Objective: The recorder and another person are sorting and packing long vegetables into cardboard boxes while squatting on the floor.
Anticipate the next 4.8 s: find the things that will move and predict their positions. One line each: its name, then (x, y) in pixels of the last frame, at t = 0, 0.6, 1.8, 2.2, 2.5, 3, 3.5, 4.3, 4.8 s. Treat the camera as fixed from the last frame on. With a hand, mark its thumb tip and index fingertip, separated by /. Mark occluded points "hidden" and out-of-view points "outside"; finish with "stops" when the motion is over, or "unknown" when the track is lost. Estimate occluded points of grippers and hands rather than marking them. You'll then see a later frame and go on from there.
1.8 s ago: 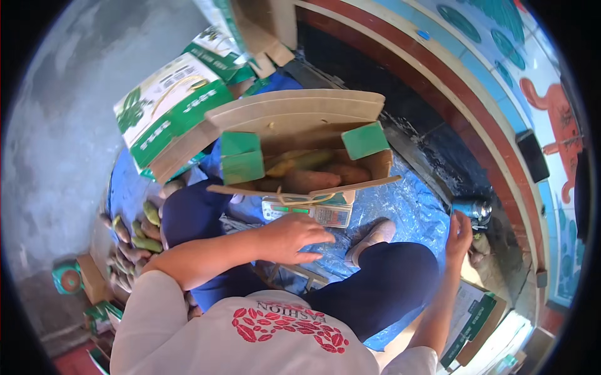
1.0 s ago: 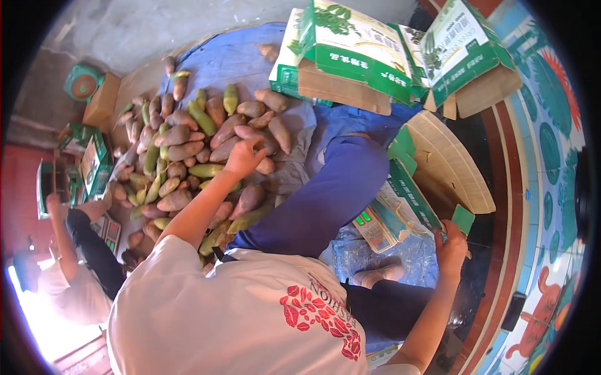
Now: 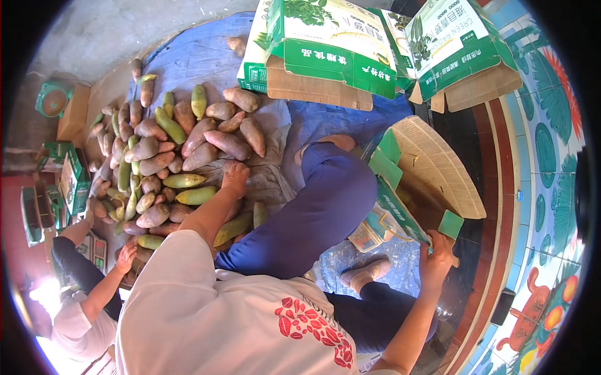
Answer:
green and white cardboard box: (422, 187) (415, 190) (408, 189) (413, 186) (415, 185) (412, 186) (426, 187) stops
reddish-brown sweet potato: (232, 167) (238, 174) (404, 144) (452, 205) (440, 214) hidden hidden hidden hidden
left hand: (245, 186)/(248, 172) (242, 184)/(241, 177) (380, 137)/(366, 92) (426, 197)/(445, 166) (424, 181)/(441, 155) (243, 168)/(242, 156) (223, 216)/(217, 199) (250, 226)/(260, 210) (259, 225)/(272, 214)
right hand: (427, 244)/(431, 233) (424, 246)/(432, 231) (404, 242)/(411, 227) (403, 234)/(408, 226) (403, 235)/(407, 226) (403, 236)/(408, 224) (410, 239)/(416, 231) (416, 238)/(422, 231) (416, 240)/(421, 232)

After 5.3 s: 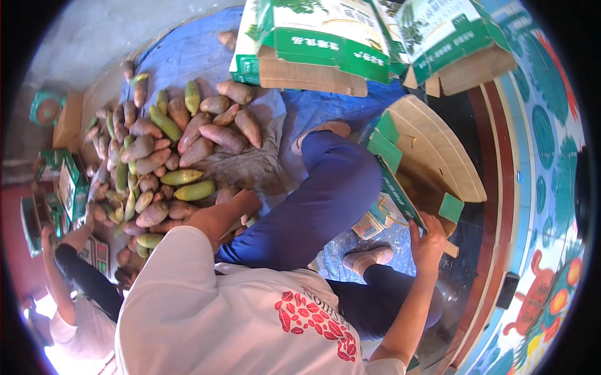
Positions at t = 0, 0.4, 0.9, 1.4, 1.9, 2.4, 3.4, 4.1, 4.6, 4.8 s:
green and white cardboard box: (423, 173) (421, 182) (429, 189) (431, 187) (429, 190) (426, 189) (416, 175) (420, 174) (417, 179) (419, 183)
long green radish: (254, 216) (242, 191) (314, 91) (418, 173) (406, 179) stops
long green radish: (236, 214) (236, 214) (236, 214) (236, 214) (236, 214) (236, 214) (236, 214) (236, 214) (235, 203) (233, 188)
left hand: (243, 221)/(253, 210) (237, 206)/(231, 185) (281, 108)/(265, 90) (412, 172)/(404, 146) (351, 110)/(353, 89) (216, 191)/(213, 179) (223, 223)/(227, 216) (229, 225)/(222, 212) (233, 214)/(224, 198) (231, 200)/(223, 185)
right hand: (414, 224)/(420, 213) (412, 226)/(418, 213) (411, 229)/(421, 219) (406, 226)/(414, 216) (402, 227)/(410, 218) (430, 224)/(434, 222) (449, 225)/(449, 221) (448, 225)/(448, 222) (447, 226)/(447, 225) (445, 227)/(446, 226)

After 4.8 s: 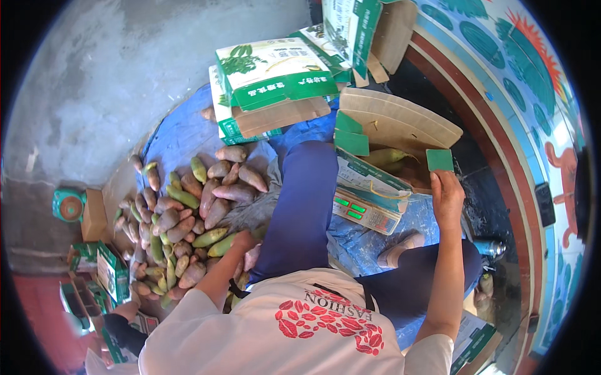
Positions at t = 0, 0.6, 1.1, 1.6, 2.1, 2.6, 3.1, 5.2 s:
green and white cardboard box: (393, 152) (396, 152) (405, 151) (401, 151) (396, 149) (395, 149) (397, 151) (391, 160)
long green radish: (258, 233) (321, 130) (402, 165) (385, 158) stops
left hand: (259, 243)/(249, 233) (307, 151)/(297, 116) (388, 160)/(397, 141) (290, 133)/(289, 118) (253, 207)/(248, 200) (254, 219)/(251, 212) (254, 241)/(253, 234) (361, 173)/(359, 161)
right hand: (435, 175)/(437, 175) (441, 172)/(444, 171) (447, 173)/(450, 173) (444, 174)/(447, 174) (437, 172)/(440, 173) (424, 169)/(427, 169) (426, 173)/(429, 173) (408, 133)/(413, 129)

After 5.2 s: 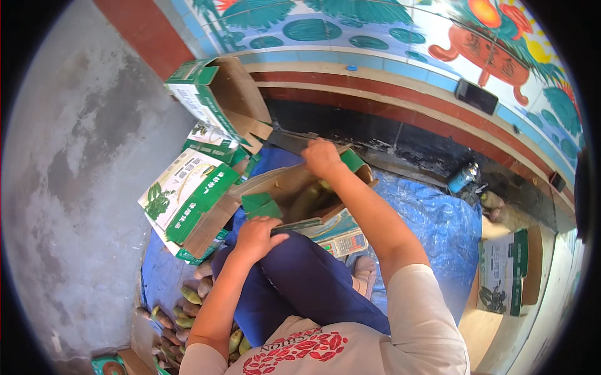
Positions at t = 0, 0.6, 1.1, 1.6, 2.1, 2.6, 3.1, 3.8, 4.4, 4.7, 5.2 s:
green and white cardboard box: (308, 200) (367, 208) (461, 276) (477, 283) stops
green and white cardboard box: (507, 272) (507, 272) (507, 272) (507, 272) (514, 263) (511, 259) (500, 213) (374, 184) (306, 193) stops
left hand: (284, 235)/(278, 226) (317, 233)/(313, 234) (419, 276)/(418, 276) (356, 215)/(361, 208) (274, 203)/(273, 193) (257, 200)/(256, 189) (258, 205)/(257, 193) (262, 208)/(259, 196) (272, 221)/(261, 208) (281, 228)/(274, 219) (282, 229)/(274, 220)
right hand: (310, 164)/(312, 157) (388, 184)/(397, 185) (489, 267)/(493, 270) (511, 272)/(515, 274) (506, 274)/(510, 273) (512, 272)/(514, 273) (518, 234)/(520, 234) (408, 171)/(408, 169) (308, 217)/(311, 214) (366, 174)/(356, 184) (457, 172)/(435, 185)

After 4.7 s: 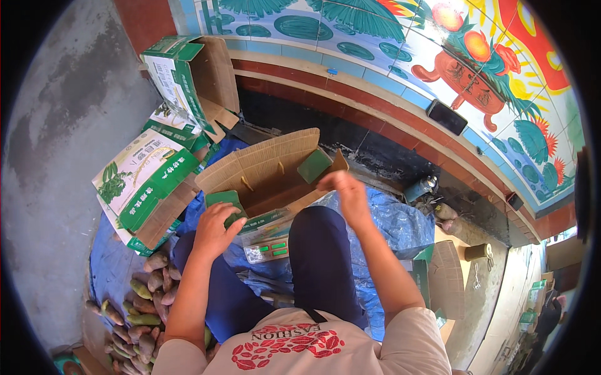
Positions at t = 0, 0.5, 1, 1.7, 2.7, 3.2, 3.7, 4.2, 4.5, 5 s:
left hand: (243, 222)/(236, 212) (244, 223)/(235, 213) (243, 227)/(235, 213) (243, 225)/(237, 211) (246, 228)/(243, 211) (258, 219)/(256, 209) (255, 226)/(257, 226) (252, 207)/(255, 206) (256, 208)/(260, 208) (256, 217)/(260, 213)
right hand: (336, 174)/(324, 182) (420, 180)/(398, 190) (425, 188)/(402, 187) (428, 192)/(404, 195) (387, 147)/(364, 150) (412, 148)/(384, 152) (404, 140)/(380, 149) (390, 137)/(366, 146) (392, 137)/(369, 147) (407, 145)/(374, 146)

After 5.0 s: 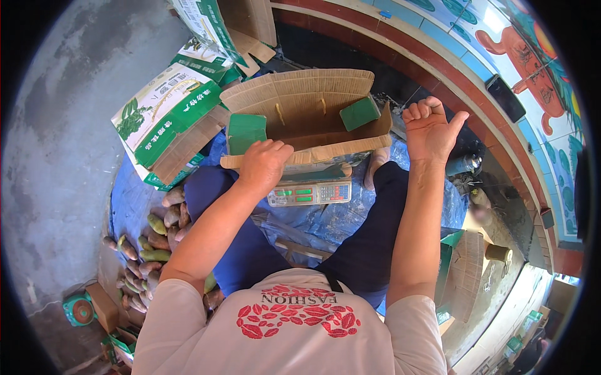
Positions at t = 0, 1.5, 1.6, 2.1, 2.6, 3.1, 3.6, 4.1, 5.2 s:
green and white cardboard box: (302, 122) (308, 124) (309, 122) (308, 120) (314, 117) (314, 118) (313, 119) (318, 120) (319, 119)
left hand: (281, 158)/(286, 154) (281, 159)/(286, 151) (284, 165)/(291, 148) (293, 164)/(291, 141) (291, 163)/(290, 139) (291, 163)/(290, 138) (291, 164)/(289, 142) (292, 161)/(289, 133) (289, 149)/(267, 112)
right hand: (466, 113)/(429, 103) (475, 121)/(437, 96) (476, 121)/(435, 91) (479, 124)/(438, 84) (476, 123)/(434, 84) (475, 123)/(430, 84) (466, 120)/(434, 104) (465, 128)/(442, 112) (436, 116)/(417, 121)

